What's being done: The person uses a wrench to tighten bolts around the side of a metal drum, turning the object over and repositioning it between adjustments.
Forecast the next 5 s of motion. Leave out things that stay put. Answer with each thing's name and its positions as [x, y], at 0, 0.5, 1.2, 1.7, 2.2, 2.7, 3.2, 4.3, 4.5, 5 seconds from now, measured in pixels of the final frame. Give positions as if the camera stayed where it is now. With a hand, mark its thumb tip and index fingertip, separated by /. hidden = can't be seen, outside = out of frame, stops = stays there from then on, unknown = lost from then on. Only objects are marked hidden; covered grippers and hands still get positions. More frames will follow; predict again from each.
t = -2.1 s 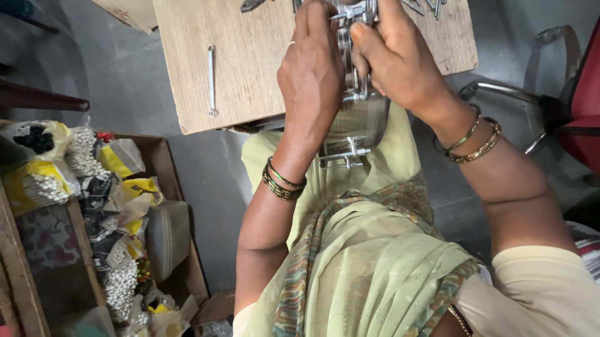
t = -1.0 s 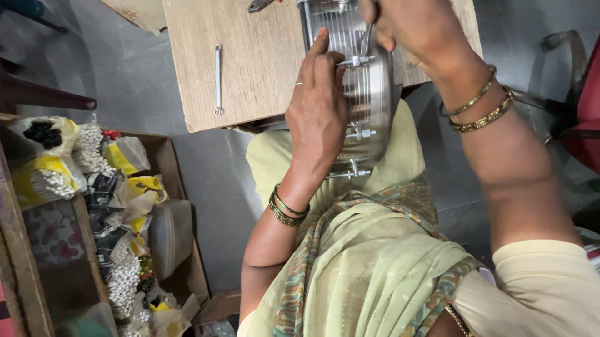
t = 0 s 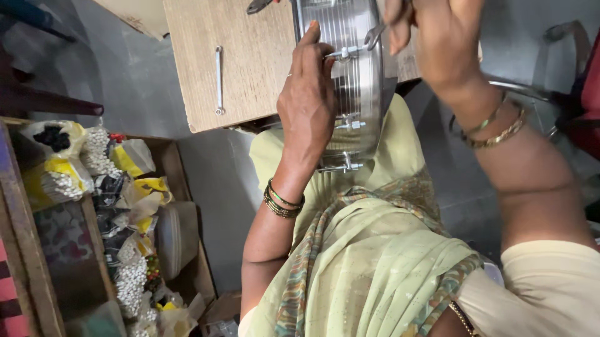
steel drum with tension bolts: [347, 77] [346, 84] [342, 80] [332, 87] [327, 83] [328, 88] [335, 89] [334, 78] [331, 79] [343, 84]
open-ended steel wrench: [394, 17] [364, 28] [355, 90] [343, 38] [334, 92] [343, 32] [363, 40] [347, 87] [394, 39] [365, 47]
left hand: [328, 63]/[324, 55] [333, 67]/[330, 61] [331, 65]/[326, 56] [316, 81]/[312, 76] [309, 72]/[304, 61] [310, 81]/[306, 76] [322, 83]/[320, 74] [319, 67]/[313, 58] [311, 64]/[306, 58] [327, 77]/[325, 71]
right hand: outside/[392, 25] outside/[362, 13] [350, 100]/[351, 107] [334, 10]/[336, 30] [335, 121]/[328, 117] outside/[346, 22] [329, 65]/[335, 73] [336, 117]/[336, 110] [406, 49]/[391, 41] [360, 17]/[363, 33]

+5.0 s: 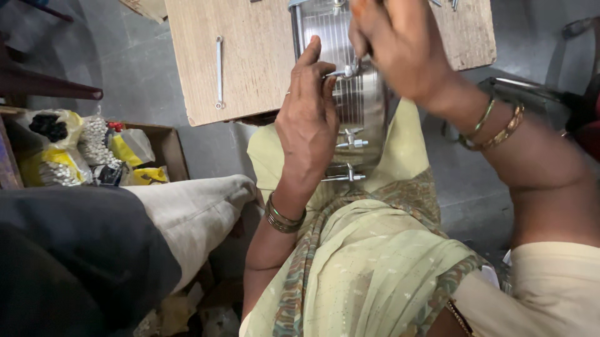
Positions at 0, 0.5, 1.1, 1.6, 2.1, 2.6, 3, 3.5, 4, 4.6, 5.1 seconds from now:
steel drum with tension bolts: [345, 86] [338, 84] [338, 84] [331, 85] [336, 90] [345, 91] [342, 91] [347, 89] [339, 91] [347, 93] [337, 91]
open-ended steel wrench: [367, 49] [388, 37] [370, 94] [361, 112] outside [357, 1] [359, 64] [367, 0] [381, 53] [368, 16] [369, 49]
left hand: [328, 78]/[326, 73] [318, 68]/[308, 49] [322, 73]/[318, 68] [305, 38]/[289, 3] [307, 66]/[294, 19] [312, 65]/[302, 16] [311, 66]/[300, 17] [318, 70]/[304, 21] [309, 69]/[296, 21] [313, 77]/[301, 29] [306, 73]/[292, 24]
right hand: [363, 18]/[365, 34] [387, 26]/[380, 58] [362, 99]/[369, 96] [355, 125]/[361, 130] outside outside [356, 69]/[357, 54] outside [383, 45]/[380, 35] outside/[375, 7] [359, 63]/[362, 55]

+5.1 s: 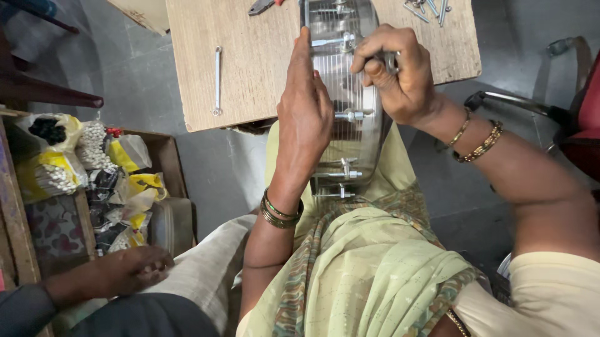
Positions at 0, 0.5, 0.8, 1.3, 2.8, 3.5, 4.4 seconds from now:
open-ended steel wrench: [377, 58] [374, 21] [376, 32] [417, 20] [423, 50] [381, 64] [383, 38]
right hand: [367, 71]/[370, 63] outside/[380, 22] [372, 21]/[371, 25] [411, 21]/[396, 26] [406, 55]/[397, 47] [366, 56]/[370, 56] [370, 42]/[370, 47]

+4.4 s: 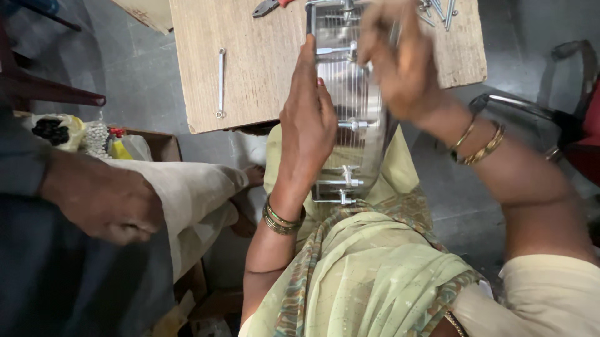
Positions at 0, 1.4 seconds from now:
steel drum with tension bolts: [347, 101] [344, 76]
open-ended steel wrench: [382, 39] [380, 125]
left hand: [317, 83]/[309, 38] [321, 7]/[315, 18]
right hand: [369, 43]/[369, 48] [378, 139]/[379, 134]

